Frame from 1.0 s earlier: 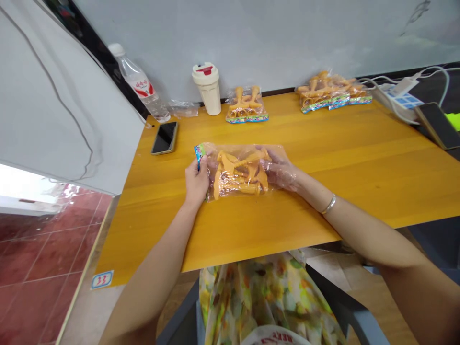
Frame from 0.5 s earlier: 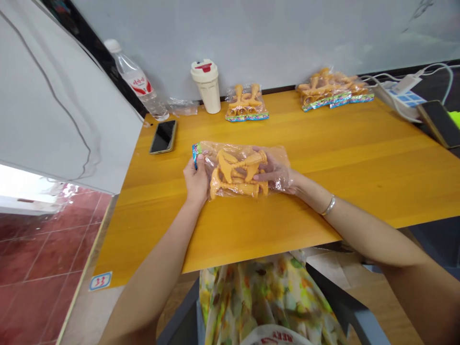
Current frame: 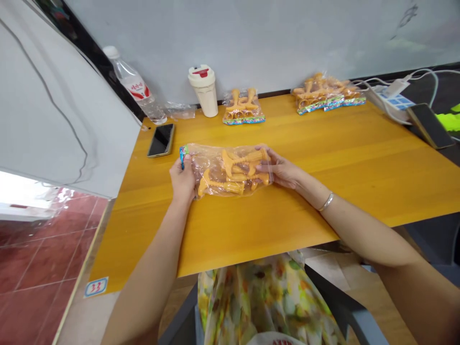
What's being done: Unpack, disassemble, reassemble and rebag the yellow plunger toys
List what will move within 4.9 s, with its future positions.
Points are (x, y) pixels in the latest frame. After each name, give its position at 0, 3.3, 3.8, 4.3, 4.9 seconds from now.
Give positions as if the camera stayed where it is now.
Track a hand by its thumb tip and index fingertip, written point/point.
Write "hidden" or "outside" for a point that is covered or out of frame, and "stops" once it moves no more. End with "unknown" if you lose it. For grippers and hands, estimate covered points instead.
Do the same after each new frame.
clear plastic bag: (224, 171) hidden hidden (199, 166) (185, 156)
yellow plunger toy: (219, 185) hidden hidden (207, 176) (197, 168)
right hand: (257, 168)/(256, 150) (259, 166)/(255, 164) (276, 147)/(272, 144) (265, 154)/(257, 150) (243, 166)/(234, 162)

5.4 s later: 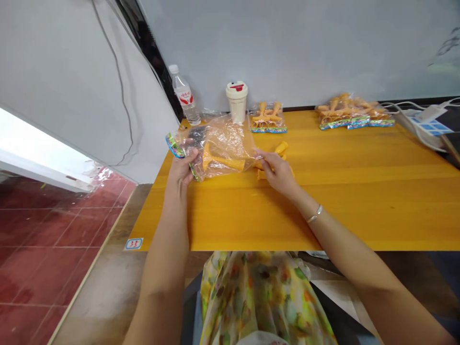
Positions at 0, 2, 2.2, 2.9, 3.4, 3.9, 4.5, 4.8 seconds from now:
clear plastic bag: (216, 149) (290, 123) stops
yellow plunger toy: (223, 161) (309, 125) (292, 128) (254, 154) (253, 155) (251, 158) (236, 152) (239, 152)
yellow plunger toy: (280, 149) (280, 149) (280, 149) (280, 149) (280, 149) (280, 149) (260, 162) (270, 162)
left hand: (200, 149)/(191, 141) (258, 100)/(255, 98) unknown
right hand: (259, 161)/(251, 154) (316, 140)/(308, 146) (303, 140)/(297, 144) (266, 155)/(267, 161) (264, 157)/(268, 163) (262, 161)/(264, 163) (269, 167)/(258, 167) (272, 166)/(266, 163)

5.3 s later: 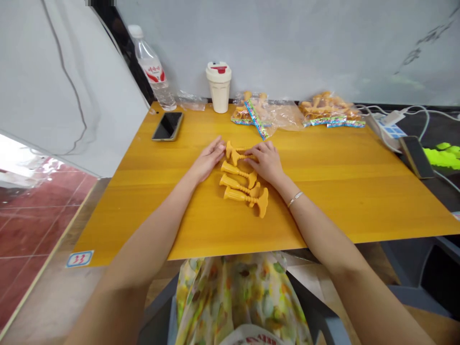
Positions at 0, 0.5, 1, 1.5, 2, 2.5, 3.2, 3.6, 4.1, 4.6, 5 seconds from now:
yellow plunger toy: (233, 149) (233, 148) (234, 149) (241, 148) stops
yellow plunger toy: (240, 156) (238, 154) (239, 154) (250, 158) (250, 158) (250, 158) (250, 158) (250, 158) (250, 158) (245, 160) (240, 170)
yellow plunger toy: (238, 172) (238, 172) (244, 170) (244, 163) (259, 145) (244, 169) (249, 167) (243, 174) (233, 182) (238, 186) (238, 186)
yellow plunger toy: (239, 186) (239, 186) (239, 186) (239, 186) (239, 186) (239, 186) (232, 188) (230, 199) stops
left hand: (224, 146)/(222, 136) (224, 145)/(225, 137) (224, 143)/(226, 139) (225, 142)/(226, 139) (232, 147)/(232, 139) (223, 142)/(223, 139) stops
right hand: (246, 158)/(244, 155) (243, 155)/(241, 150) (236, 165)/(235, 141) (248, 166)/(248, 160) (258, 146)/(263, 125) (245, 172)/(235, 162) (233, 190)/(227, 183) (246, 172)/(241, 169) (237, 182)/(233, 177) (253, 164)/(247, 156) (245, 168)/(238, 164)

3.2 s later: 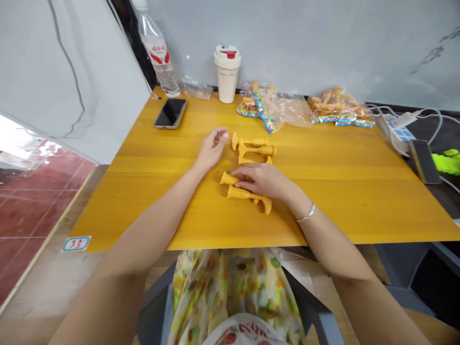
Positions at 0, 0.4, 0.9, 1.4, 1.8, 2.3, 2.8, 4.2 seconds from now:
yellow plunger toy: (249, 142) (249, 142) (249, 142) (249, 142) (249, 142) (249, 142) (248, 141) (243, 135)
yellow plunger toy: (257, 150) (257, 150) (257, 150) (251, 153) (245, 163) (249, 153) (246, 161) (248, 165)
yellow plunger toy: (253, 161) (246, 168) (236, 175) (241, 180) stops
yellow plunger toy: (234, 181) (232, 193) stops
left hand: (228, 134)/(228, 131) (229, 134)/(229, 132) (228, 135)/(227, 132) (227, 135)/(227, 133) (229, 135)/(229, 133) (228, 134)/(228, 132) (238, 140)/(236, 152) (234, 141)/(235, 138)
right hand: (236, 184)/(230, 176) (250, 166)/(245, 163) (240, 175)/(236, 171) (257, 158)/(251, 150) (248, 162)/(241, 158) (248, 148)/(257, 125) (255, 165)/(251, 149) (277, 127)/(270, 119)

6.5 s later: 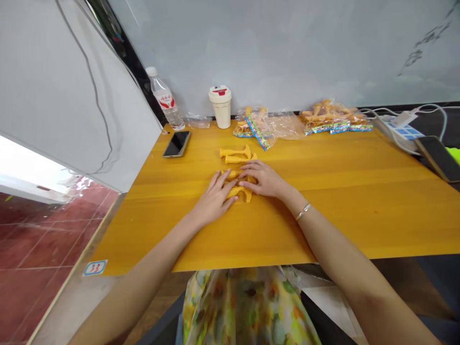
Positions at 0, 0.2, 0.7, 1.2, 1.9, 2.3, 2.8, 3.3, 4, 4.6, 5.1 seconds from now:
yellow plunger toy: (234, 174) (239, 165) (241, 165) (236, 165) stops
yellow plunger toy: (229, 187) (230, 184) (233, 174) (230, 174) (226, 174) (226, 174) (226, 174) (226, 174) (226, 174) (228, 175) (231, 179)
yellow plunger toy: (239, 193) (241, 179) (238, 185) (232, 177) (236, 184) (233, 183) (231, 184) (275, 149) (277, 167) (275, 173) (275, 173)
yellow plunger cap: hidden hidden hidden hidden hidden hidden (219, 185) (201, 168) (207, 173) (210, 175) (199, 172)
left hand: (236, 197)/(238, 182) (236, 183)/(238, 175) (232, 187)/(235, 181) (231, 182)/(234, 175) (233, 186)/(236, 181) (232, 186)/(233, 181) (233, 186)/(233, 184) (208, 169)/(208, 163) (208, 177)/(214, 169) (212, 178)/(219, 167) (231, 182)/(234, 175)
right hand: (240, 184)/(239, 179) (243, 180)/(242, 174) (258, 166)/(255, 164) (238, 177)/(239, 175) (241, 170)/(238, 180) (235, 183)/(239, 172) (243, 187)/(243, 190) (276, 157)/(272, 154) (290, 171)/(285, 174) (239, 183)/(237, 171) (239, 180)/(235, 171)

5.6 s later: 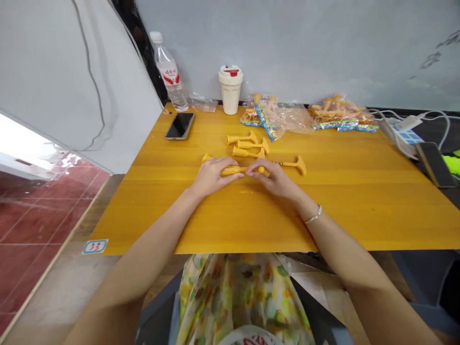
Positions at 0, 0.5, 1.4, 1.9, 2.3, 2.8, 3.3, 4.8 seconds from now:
yellow plunger toy: (244, 170) (242, 167) (244, 168) (263, 163) (262, 174) (270, 172) (270, 172) (265, 171)
yellow plunger toy: (292, 165) (292, 165) (292, 165) (292, 165) (292, 165) (290, 156) (288, 155) (292, 164)
yellow plunger cap: (230, 171) (228, 169) (226, 170) (212, 154) (217, 160) (221, 169) (221, 170) (219, 162)
left hand: (243, 175)/(240, 167) (238, 169)/(238, 165) (239, 171)/(238, 166) (220, 155)/(220, 149) (224, 163)/(224, 157) (226, 172)/(228, 167) (229, 173)/(230, 161) (231, 174)/(221, 135)
right hand: (250, 173)/(246, 174) (255, 158)/(252, 149) (252, 170)/(251, 158) (267, 163)/(262, 170) (270, 186)/(263, 186) (278, 168)/(272, 167) (289, 159)/(282, 150) (255, 172)/(250, 157)

